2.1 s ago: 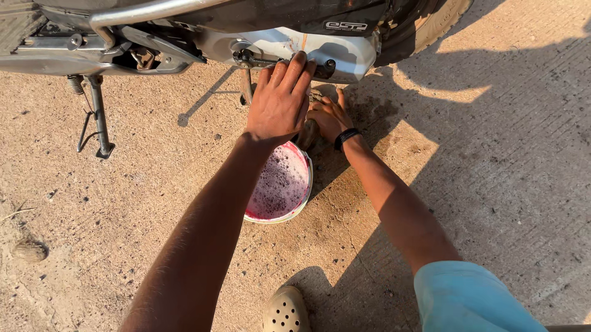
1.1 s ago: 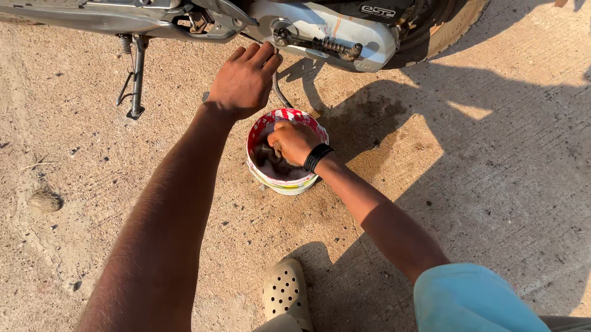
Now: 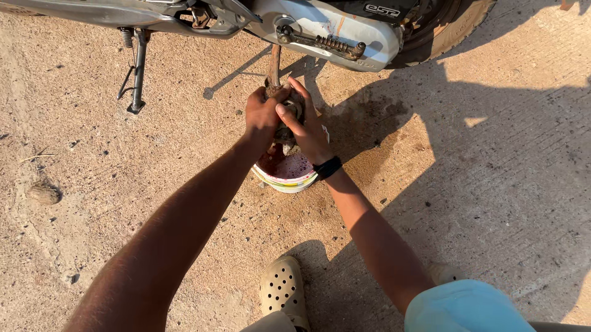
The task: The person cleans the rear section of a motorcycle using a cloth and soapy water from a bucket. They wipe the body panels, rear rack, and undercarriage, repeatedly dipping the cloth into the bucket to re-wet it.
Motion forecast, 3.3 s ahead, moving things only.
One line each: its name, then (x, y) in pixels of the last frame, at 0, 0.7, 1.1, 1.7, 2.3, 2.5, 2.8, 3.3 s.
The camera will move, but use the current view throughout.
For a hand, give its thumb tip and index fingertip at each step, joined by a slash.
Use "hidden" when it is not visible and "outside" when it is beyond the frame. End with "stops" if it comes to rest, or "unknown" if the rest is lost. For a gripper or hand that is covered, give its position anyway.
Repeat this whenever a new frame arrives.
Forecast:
brown cleaning cloth: (288, 120) (281, 126) (284, 129) (292, 129) (386, 110) (404, 114) (439, 95) outside
left hand: (285, 88)/(274, 93) (275, 113)/(280, 100) (279, 103)/(285, 117) (296, 112)/(289, 111) (367, 86)/(364, 82) (384, 90)/(382, 90) (441, 51)/(439, 36) outside
right hand: (287, 109)/(292, 81) (285, 119)/(290, 111) (286, 116)/(289, 112) (322, 103)/(310, 98) (414, 135)/(386, 105) (430, 143)/(398, 114) (486, 103)/(464, 76) outside

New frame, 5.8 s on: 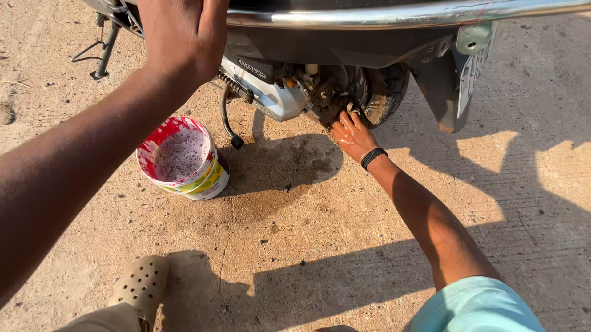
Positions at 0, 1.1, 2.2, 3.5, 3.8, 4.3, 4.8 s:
brown cleaning cloth: (340, 111) (205, 179) (418, 93) hidden hidden (414, 124) (359, 89)
red and white bucket: (182, 158) (216, 171) (305, 170) stops
left hand: outside/(214, 0) (194, 183)/(197, 174) (351, 195)/(354, 170) (416, 63)/(399, 75) (398, 82)/(394, 94) (389, 101)/(375, 98) (353, 95)/(350, 89)
right hand: (349, 137)/(336, 128) (218, 167)/(198, 166) (444, 88)/(456, 80) (427, 81)/(404, 79) (456, 74)/(462, 65) (431, 100)/(428, 105) (394, 76)/(412, 50)

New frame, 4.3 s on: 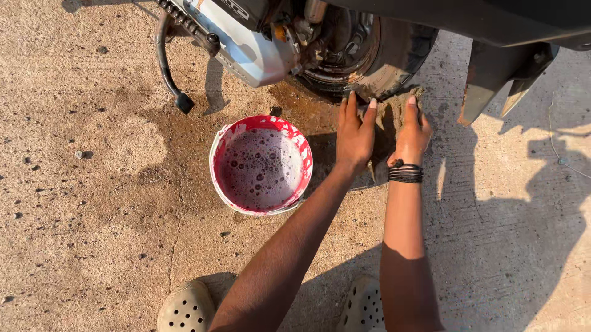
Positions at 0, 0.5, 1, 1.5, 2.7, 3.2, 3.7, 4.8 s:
brown cleaning cloth: (388, 124) (345, 86) (360, 70) (423, 61) (423, 67) (389, 81) (367, 93) (350, 104)
left hand: (372, 101)/(353, 90) (337, 95)/(330, 82) (362, 93)/(356, 75) (430, 100)/(427, 86) (408, 72)/(402, 57) (390, 98)/(388, 83) (362, 101)/(358, 74) (358, 105)/(351, 86)
right hand: (412, 102)/(405, 104) (394, 81)/(422, 49) (442, 39)/(440, 22) (418, 69)/(397, 62) (429, 70)/(431, 53) (425, 78)/(426, 56) (416, 58)/(411, 60) (403, 73)/(408, 68)

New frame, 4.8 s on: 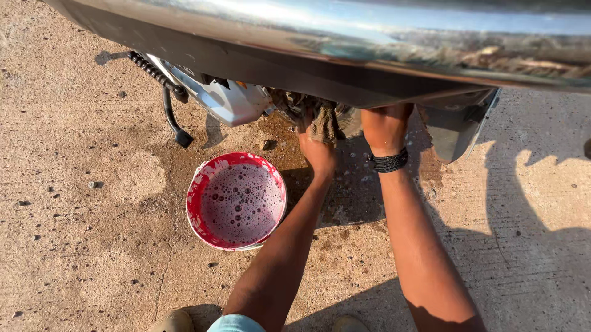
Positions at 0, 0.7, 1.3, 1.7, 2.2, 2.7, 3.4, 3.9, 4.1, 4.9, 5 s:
brown cleaning cloth: (323, 122) (344, 113) (342, 88) (305, 125) (327, 117) (343, 112) (327, 132) (321, 123) (326, 86) (322, 96) (315, 119)
left hand: (330, 122)/(324, 105) (330, 116)/(320, 98) (338, 98)/(337, 86) (312, 131)/(308, 125) (323, 121)/(317, 112) (334, 106)/(327, 89) (324, 136)/(323, 130) (318, 134)/(301, 107) (331, 102)/(311, 72) (338, 118)/(319, 88) (323, 129)/(306, 102)
right hand: (370, 92)/(379, 87) (364, 92)/(381, 72) (372, 71)/(376, 66) (376, 71)/(378, 63) (372, 65)/(375, 52) (362, 95)/(380, 83) (366, 77)/(374, 68) (403, 64)/(399, 54) (408, 63)/(401, 51) (394, 78)/(389, 64) (390, 77)/(393, 61)

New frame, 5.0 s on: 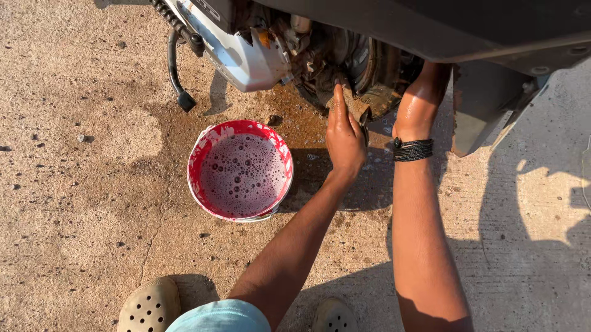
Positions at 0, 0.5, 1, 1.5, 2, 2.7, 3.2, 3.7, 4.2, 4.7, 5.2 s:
brown cleaning cloth: (344, 97) (363, 83) (378, 106) (262, 158) (200, 111) (216, 180) (237, 166) (216, 184) (249, 147) (210, 165) (197, 174)
left hand: (350, 109)/(335, 76) (374, 98)/(363, 65) (370, 118)/(364, 83) (200, 160)/(246, 130) (167, 146)/(157, 117) (118, 153)/(93, 129) (122, 153)/(131, 133) (108, 153)/(132, 133) (164, 152)/(207, 129) (148, 161)/(202, 133) (193, 156)/(205, 139)
right hand: (436, 56)/(437, 38) (421, 56)/(444, 28) (423, 96)/(400, 77) (287, 136)/(293, 110) (223, 129)/(219, 85) (235, 193)/(216, 156) (252, 172)/(245, 166) (214, 177)/(214, 130) (217, 137)/(219, 84) (204, 157)/(220, 110) (189, 167)/(184, 129)

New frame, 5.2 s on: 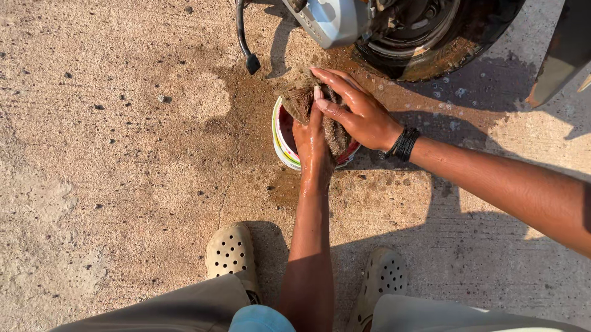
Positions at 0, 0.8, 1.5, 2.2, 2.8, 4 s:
brown cleaning cloth: (316, 115) (319, 101) (360, 78) (391, 31) (439, 49) (429, 38)
left hand: (316, 98)/(315, 88) (319, 98)/(312, 82) (311, 110)/(336, 90) (378, 51)/(368, 50) (443, 52)/(415, 42) (430, 46)/(415, 38)
right hand: (320, 104)/(313, 72) (332, 101)/(340, 75) (400, 44)/(392, 51) (482, 46)/(470, 45) (465, 33)/(457, 30) (467, 32)/(455, 26)

